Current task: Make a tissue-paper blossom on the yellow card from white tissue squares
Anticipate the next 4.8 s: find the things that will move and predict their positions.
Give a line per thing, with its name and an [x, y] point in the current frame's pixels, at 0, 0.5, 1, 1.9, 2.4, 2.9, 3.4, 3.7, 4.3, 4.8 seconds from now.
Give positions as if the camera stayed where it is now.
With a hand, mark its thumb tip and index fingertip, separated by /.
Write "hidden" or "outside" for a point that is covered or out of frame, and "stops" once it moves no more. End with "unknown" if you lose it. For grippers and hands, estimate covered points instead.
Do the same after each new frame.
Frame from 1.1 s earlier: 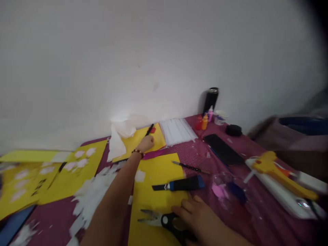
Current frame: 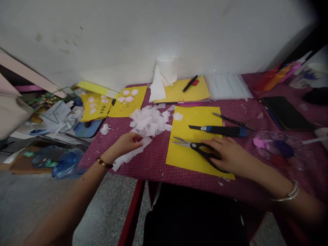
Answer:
black-handled scissors: [198, 147] [198, 147] [198, 147] [175, 133] [174, 131] [176, 126] [173, 131] [172, 130] stops
white tissue strip: [139, 145] [142, 143] [140, 141] [154, 117] [154, 117] [149, 118] [150, 122] [153, 122] [142, 117] [151, 123]
left hand: [141, 144]/[140, 144] [141, 144]/[138, 143] [142, 142]/[137, 143] [155, 121]/[149, 107] [156, 120]/[151, 110] [153, 122]/[150, 121] [154, 122]/[153, 121] [156, 123]/[155, 123] [146, 120]/[143, 121] [154, 125]/[152, 126]
right hand: [211, 155]/[201, 143] [210, 155]/[200, 143] [210, 155]/[200, 142] [178, 144]/[170, 131] [175, 140]/[170, 131] [178, 133]/[173, 129] [176, 138]/[173, 140] [175, 137]/[172, 137] [174, 137]/[173, 140] [172, 137]/[172, 139]

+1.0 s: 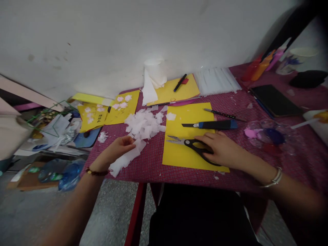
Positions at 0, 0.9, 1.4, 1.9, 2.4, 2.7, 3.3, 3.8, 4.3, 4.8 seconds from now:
black-handled scissors: [191, 143] [168, 133] [167, 132] [168, 127] [165, 132] [164, 131] [164, 132] [162, 133] [165, 132] [163, 135]
white tissue strip: [135, 145] [145, 121] [147, 120] [141, 122] [143, 126] [145, 126] [135, 122] [143, 127] hidden hidden
left hand: [137, 146]/[133, 147] [147, 125]/[140, 112] [148, 123]/[144, 114] [145, 125]/[143, 125] [146, 125]/[146, 124] [149, 126]/[148, 126] [139, 124]/[136, 125] [147, 128]/[145, 130] [122, 132]/[118, 124] [141, 155]/[141, 152]
right hand: [204, 151]/[194, 139] [170, 144]/[163, 132] [168, 140]/[164, 133] [169, 134]/[166, 130] [166, 138]/[166, 140] [165, 138]/[165, 138] [165, 138]/[166, 141] [163, 139]/[165, 140] [169, 133]/[168, 141] [167, 140]/[171, 147]

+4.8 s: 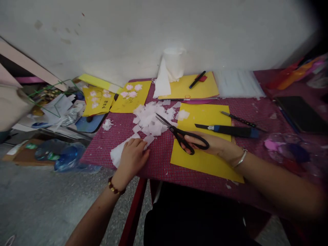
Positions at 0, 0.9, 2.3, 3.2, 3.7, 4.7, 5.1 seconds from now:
white tissue strip: [120, 152] [123, 148] [149, 125] [154, 119] [140, 118] [153, 120] [153, 118]
left hand: [148, 150]/[148, 146] [147, 144]/[148, 148] [150, 128]/[146, 130] [157, 121]/[153, 124] [143, 119]/[140, 120] [157, 123]/[153, 121] [155, 120]/[151, 119]
right hand: [184, 139]/[185, 146] [188, 141]/[179, 140] [182, 135]/[176, 135] [180, 137]/[176, 138] [182, 134]/[181, 141] [180, 136]/[180, 142] [182, 132]/[180, 139]

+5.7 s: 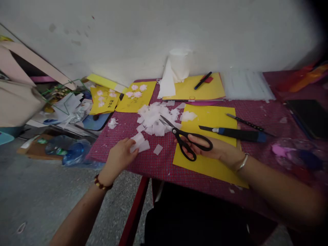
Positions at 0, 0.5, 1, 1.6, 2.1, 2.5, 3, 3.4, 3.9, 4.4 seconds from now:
black-handled scissors: [181, 135] [181, 135] [175, 141] [177, 136] [177, 137] [178, 136] [179, 132] [177, 138] [178, 134] [179, 133]
white tissue strip: [136, 142] [128, 134] [139, 124] [154, 120] [157, 120] [159, 119] [151, 126] [146, 125] [154, 126] [147, 121]
left hand: [137, 147]/[136, 146] [129, 135]/[128, 136] [142, 126]/[138, 122] [161, 123]/[157, 115] [158, 122]/[156, 115] [160, 122]/[158, 113] [153, 129]/[152, 130] [150, 121]/[150, 120] [159, 124]/[159, 122] [148, 123]/[145, 123]
right hand: [188, 137]/[178, 144] [188, 136]/[184, 146] [179, 150]/[170, 141] [181, 143]/[172, 138] [179, 145]/[171, 137] [179, 142]/[172, 137] [181, 137]/[176, 137] [183, 143]/[179, 145] [183, 139]/[178, 141] [183, 138]/[180, 143]

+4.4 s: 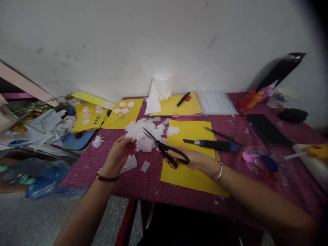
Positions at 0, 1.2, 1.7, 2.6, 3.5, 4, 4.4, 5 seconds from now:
black-handled scissors: [163, 148] [163, 152] [163, 153] [161, 153] [162, 152] [162, 155] [162, 152] [160, 156]
white tissue strip: [128, 163] [117, 161] [123, 151] [136, 145] [128, 145] [138, 149] [139, 147] [133, 143]
left hand: [134, 140]/[132, 140] [123, 163]/[122, 155] [123, 153]/[122, 154] [138, 139]/[135, 141] [130, 140]/[125, 141] [141, 144]/[138, 144] [143, 143]/[139, 141] [135, 142]/[131, 141]
right hand: [167, 153]/[166, 158] [169, 156]/[170, 165] [169, 159]/[166, 165] [166, 159]/[159, 161] [165, 158]/[166, 163] [164, 161]/[162, 163] [163, 157]/[165, 160] [164, 162]/[164, 165]

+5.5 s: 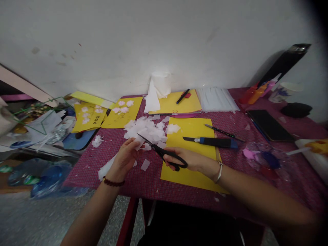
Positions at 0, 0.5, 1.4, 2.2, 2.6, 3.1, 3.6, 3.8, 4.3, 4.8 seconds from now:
black-handled scissors: [161, 152] [161, 154] [162, 152] [159, 157] [158, 158] [159, 153] [161, 150] [160, 154] [161, 151] [161, 150]
white tissue strip: [139, 142] [132, 139] hidden hidden hidden hidden hidden hidden hidden hidden
white tissue strip: [106, 169] [106, 169] [106, 169] [113, 151] [127, 155] [132, 152] [128, 149] [128, 146] [138, 146] [131, 139]
left hand: [141, 142]/[138, 142] [136, 141]/[131, 142] [114, 152]/[115, 150] [115, 148]/[116, 147] [133, 148]/[132, 148] [140, 145]/[137, 144] [133, 144]/[128, 143] [133, 141]/[128, 141] [143, 141]/[139, 141] [133, 139]/[129, 140]
right hand: [162, 158]/[164, 160] [162, 160]/[165, 163] [167, 155]/[168, 167] [163, 167]/[154, 157] [162, 168]/[153, 159] [162, 161]/[155, 157] [165, 158]/[166, 163] [164, 162]/[164, 165] [163, 158]/[163, 161] [164, 157]/[166, 163]

